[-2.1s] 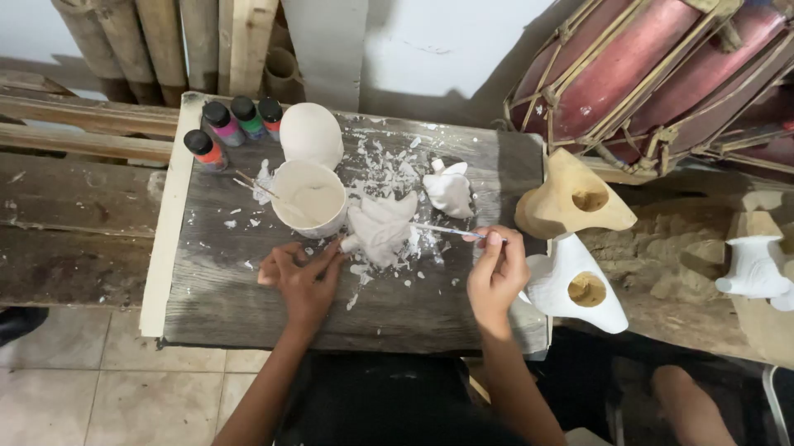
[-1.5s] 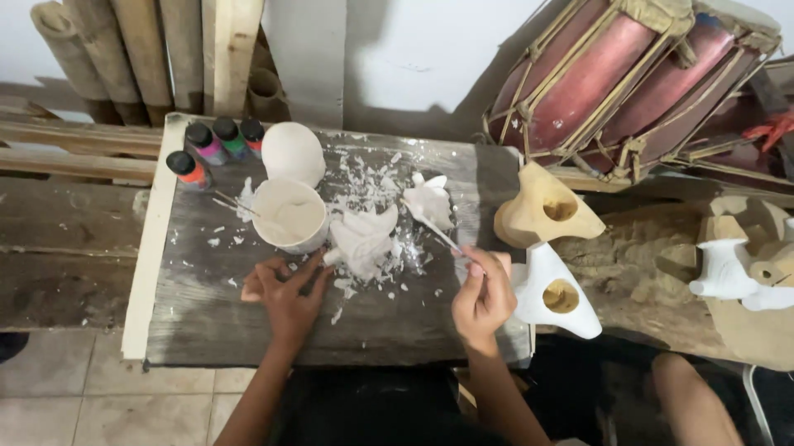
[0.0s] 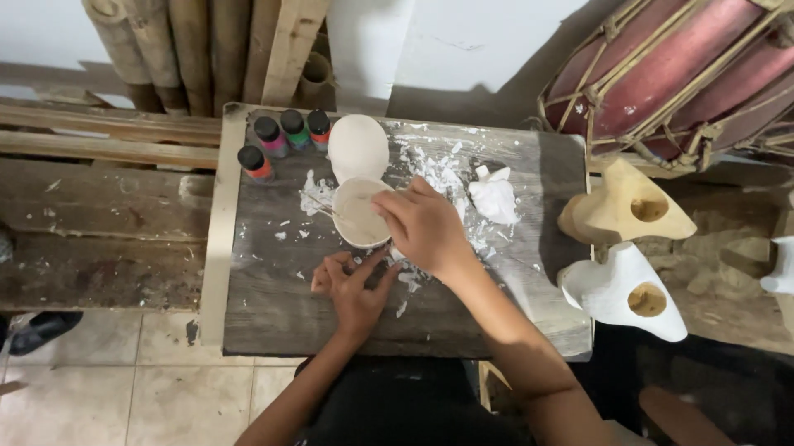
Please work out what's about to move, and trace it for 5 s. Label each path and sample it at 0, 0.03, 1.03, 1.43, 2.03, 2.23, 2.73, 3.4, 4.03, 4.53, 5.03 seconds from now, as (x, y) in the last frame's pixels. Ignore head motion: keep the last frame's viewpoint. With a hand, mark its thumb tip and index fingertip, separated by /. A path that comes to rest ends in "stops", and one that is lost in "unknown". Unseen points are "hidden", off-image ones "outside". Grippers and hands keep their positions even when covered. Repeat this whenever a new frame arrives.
thin paintbrush: (371, 199) (377, 202) (457, 253) (465, 259) (449, 254) (437, 258) (434, 262) (458, 269) (483, 276) (491, 272) (495, 272)
right hand: (384, 207)/(378, 211) (389, 206)/(380, 211) (496, 250)/(479, 251) (504, 259)/(485, 262) (490, 254)/(472, 259) (474, 256)/(456, 262) (466, 260)/(452, 265) (492, 270)/(474, 275) (518, 277)/(498, 282) (526, 273)/(508, 278) (528, 273)/(510, 277)

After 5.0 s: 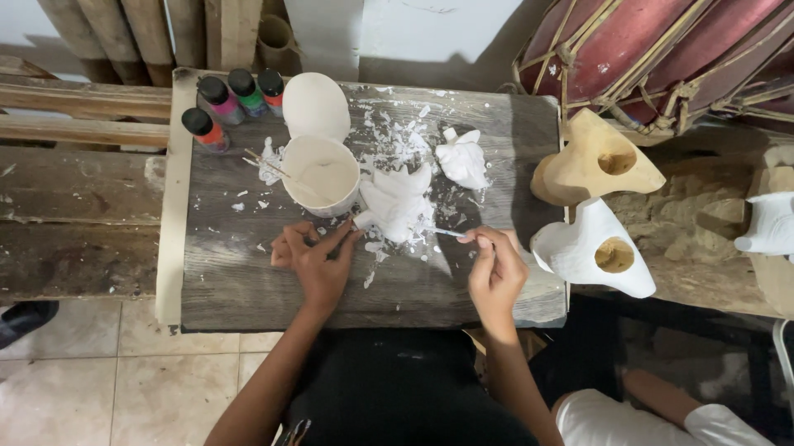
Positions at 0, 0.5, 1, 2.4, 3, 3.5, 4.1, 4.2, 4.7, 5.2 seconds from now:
thin paintbrush: (452, 233) (445, 242) (491, 228) (451, 200) (455, 203) (459, 200) (489, 228) (486, 231) (488, 232) (503, 234)
white carved wooden ornament: (395, 202) (395, 202) (407, 209) (414, 212) (415, 211) (411, 211) (398, 209) (395, 208) (393, 210) (398, 202)
left hand: (356, 231)/(347, 218) (356, 232)/(347, 219) (358, 238)/(356, 230) (366, 240)/(372, 236) (366, 239)/(373, 236) (363, 238)/(371, 234) (361, 241)/(349, 255) (365, 245)/(354, 241) (383, 253)/(364, 240) (390, 244)/(371, 236)
right hand: (486, 232)/(468, 237) (479, 235)/(462, 245) (550, 236)/(525, 237) (489, 192)/(469, 202) (492, 192)/(472, 205) (495, 192)/(473, 203) (556, 236)/(527, 238) (553, 241)/(527, 242) (546, 237)/(520, 240) (561, 243)/(533, 242)

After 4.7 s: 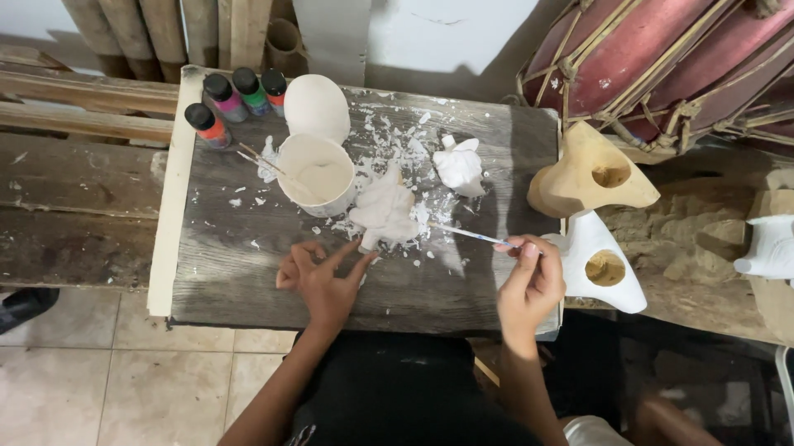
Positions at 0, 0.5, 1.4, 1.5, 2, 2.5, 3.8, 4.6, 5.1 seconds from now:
thin paintbrush: (476, 235) (491, 237) (516, 233) (516, 231) (490, 226) (472, 233) (458, 236) (449, 234) (443, 223)
white carved wooden ornament: (385, 209) (386, 201) (408, 176) (408, 160) (423, 126) (391, 143) stops
left hand: (373, 253)/(355, 239) (381, 244)/(362, 235) (409, 172)/(394, 183) (411, 160)/(395, 173) (424, 131)/(412, 139) (404, 180)/(393, 179) (376, 180)/(397, 189) (378, 193)/(390, 202) (342, 234)/(359, 222)
right hand: (534, 243)/(509, 245) (548, 249)/(521, 247) (578, 253)/(551, 250) (581, 251)/(552, 249) (539, 241)/(515, 237) (518, 242)/(495, 242) (492, 234)/(475, 237) (486, 233)/(468, 235) (481, 225)/(463, 224)

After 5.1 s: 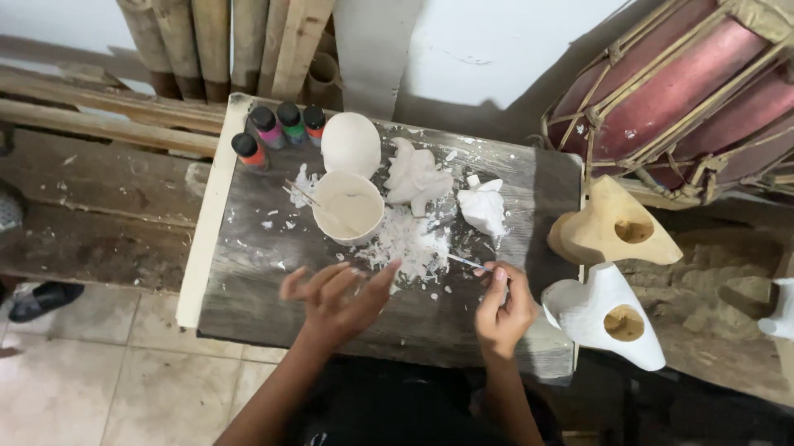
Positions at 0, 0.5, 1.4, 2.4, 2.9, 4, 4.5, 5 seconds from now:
thin paintbrush: (468, 263) (467, 267) (457, 285) (446, 286) (442, 288) (448, 296) (468, 299) (488, 297)
white puppet head: (351, 144) (351, 144) (351, 145) (351, 109) (373, 95) (425, 164) (432, 202) (442, 220)
left hand: (373, 269)/(390, 260) (299, 153)/(265, 75) (330, 177)/(369, 90) (350, 139)/(354, 2) (377, 116)/outside (449, 180)/(407, 20) (441, 237)/(430, 75) (456, 240)/(423, 117)
right hand: (505, 269)/(486, 266) (511, 284)/(494, 279) (501, 307)/(480, 299) (485, 309)/(471, 300) (482, 311)/(468, 302) (487, 316)/(471, 307) (506, 318)/(490, 310) (533, 318)/(513, 309)

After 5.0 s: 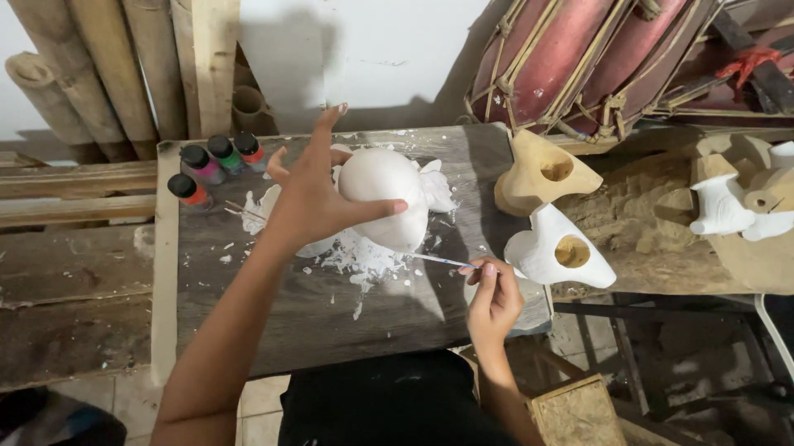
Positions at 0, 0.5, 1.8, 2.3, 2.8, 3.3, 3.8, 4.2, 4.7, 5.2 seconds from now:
thin paintbrush: (449, 261) (447, 263) (470, 268) (497, 267) (485, 260) (484, 261) (484, 259) (478, 259) (460, 256) (429, 247)
white puppet head: (385, 198) (384, 190) (382, 181) (393, 198) (395, 221) (394, 232) (394, 235) (385, 237) (384, 238) (373, 228)
left hand: (398, 208)/(341, 110) (408, 193)/(350, 115) (403, 180)/(340, 97) (421, 228)/(378, 115) (416, 250)/(395, 156) (400, 261)/(405, 163) (396, 267)/(412, 168) (395, 273)/(405, 163) (382, 266)/(408, 168) (344, 250)/(330, 186)
right hand: (493, 267)/(474, 266) (489, 268)/(469, 266) (531, 311)/(515, 297) (566, 313)/(548, 297) (548, 298)/(533, 285) (545, 298)/(531, 283) (546, 295)/(529, 281) (541, 291)/(523, 277) (507, 271)/(488, 268) (464, 252)/(450, 253)

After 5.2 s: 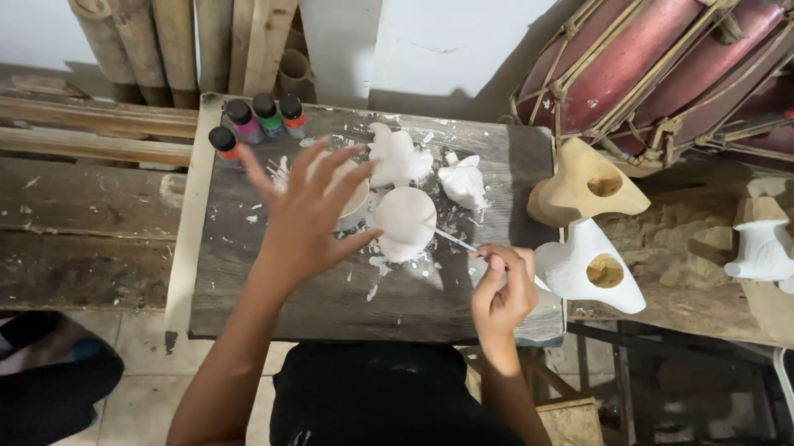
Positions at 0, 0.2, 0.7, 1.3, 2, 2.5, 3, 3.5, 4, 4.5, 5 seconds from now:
thin paintbrush: (463, 243) (458, 235) (380, 194) (366, 187) (368, 198) (385, 212) (463, 234) (464, 234) (470, 211) (464, 195) (465, 231)
white paper cup of paint: (347, 197) (347, 197) (347, 197) (328, 178) (346, 178) (344, 190) (334, 198) (325, 193) (323, 198) stops
left hand: (375, 231)/(375, 164) (362, 233)/(319, 163) (347, 234)/(279, 164) (336, 208)/(275, 131) (349, 203)/(292, 166) (352, 226)/(282, 175) (348, 227)/(298, 168) (341, 221)/(286, 174) (346, 225)/(292, 183) (345, 236)/(285, 193) (346, 230)/(290, 193)
right hand: (499, 254)/(483, 253) (501, 250)/(484, 249) (415, 195)/(401, 200) (379, 194)/(370, 193) (379, 210)/(369, 207) (413, 232)/(398, 227) (534, 259)/(511, 256) (525, 244)/(502, 245) (521, 204)/(498, 210) (517, 192)/(495, 196) (521, 230)/(496, 235)

